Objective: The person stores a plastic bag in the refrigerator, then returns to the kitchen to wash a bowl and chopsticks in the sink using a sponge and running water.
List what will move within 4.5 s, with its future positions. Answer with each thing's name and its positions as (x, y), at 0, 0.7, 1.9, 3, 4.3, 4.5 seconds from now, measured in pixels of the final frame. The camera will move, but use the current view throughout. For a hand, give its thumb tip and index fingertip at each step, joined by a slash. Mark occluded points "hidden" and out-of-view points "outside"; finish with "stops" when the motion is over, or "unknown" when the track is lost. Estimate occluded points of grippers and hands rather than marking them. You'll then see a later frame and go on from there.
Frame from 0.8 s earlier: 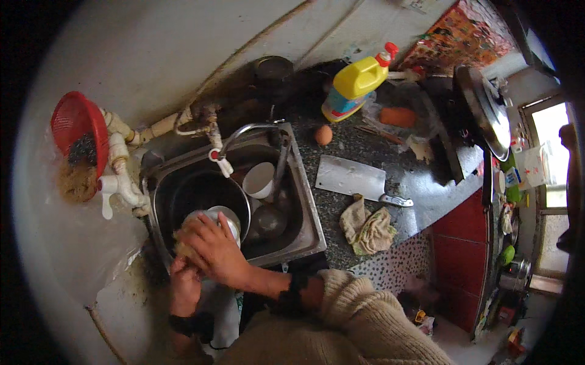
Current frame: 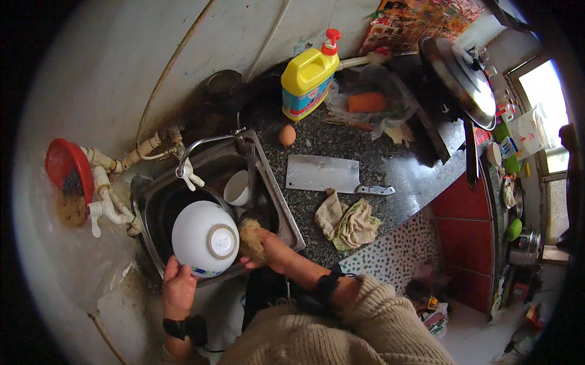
large white bowl with blue rim: (206, 239) (277, 200) (309, 198) stops
tan loofah sponge: (251, 240) (353, 168) (219, 222) (200, 241) (202, 244) (222, 246)
pair of wooden chopsticks: hidden (189, 251) (193, 227) (192, 236) (180, 228) (180, 245)
steel cleaver: (331, 175) (360, 153) (357, 159) stops
left hand: (185, 265)/(187, 248) (257, 235)/(258, 230) (199, 241)/(197, 235) (192, 270)/(189, 262) (179, 228)/(188, 230) (157, 225)/(167, 227)
right hand: (256, 227)/(242, 234) (361, 162)/(347, 157) (225, 209)/(215, 207) (192, 237)/(191, 238) (202, 264)/(198, 254) (219, 259)/(217, 248)

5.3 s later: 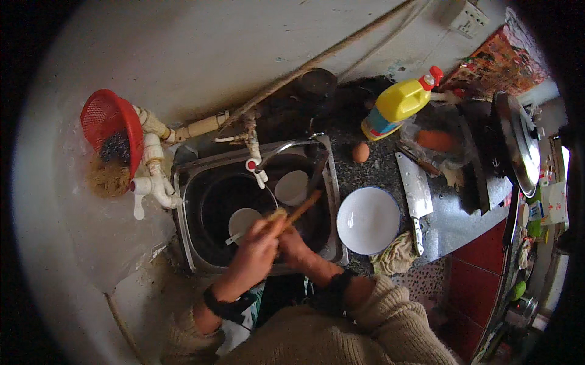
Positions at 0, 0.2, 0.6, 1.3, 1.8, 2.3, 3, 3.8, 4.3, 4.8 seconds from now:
tan loofah sponge: (277, 217) (276, 220) (274, 227) (271, 238) (254, 250) (303, 255) (311, 256) (236, 196) (233, 204) (255, 215)
pair of wooden chopsticks: (291, 219) (345, 221) (367, 222) (363, 226) stops
small white bowl: (292, 188) (292, 188) (292, 188) (292, 188) (292, 188) (291, 186) (298, 185) (207, 234) (214, 232) (228, 224)
left hand: (274, 239)/(282, 216) (330, 232)/(346, 216) (360, 229)/(377, 217) (236, 244)/(234, 237) (245, 217)/(247, 213) (295, 205)/(298, 201) (292, 190)/(293, 189) (204, 248)/(206, 240) (213, 245)/(215, 236) (210, 238)/(214, 226)
right hand: (269, 227)/(266, 221) (279, 257)/(276, 241) (305, 256)/(301, 244) (267, 237)/(268, 223) (251, 253)/(251, 242) (298, 260)/(302, 243) (307, 262)/(309, 245) (240, 204)/(239, 188) (243, 213)/(239, 192) (252, 201)/(238, 202)

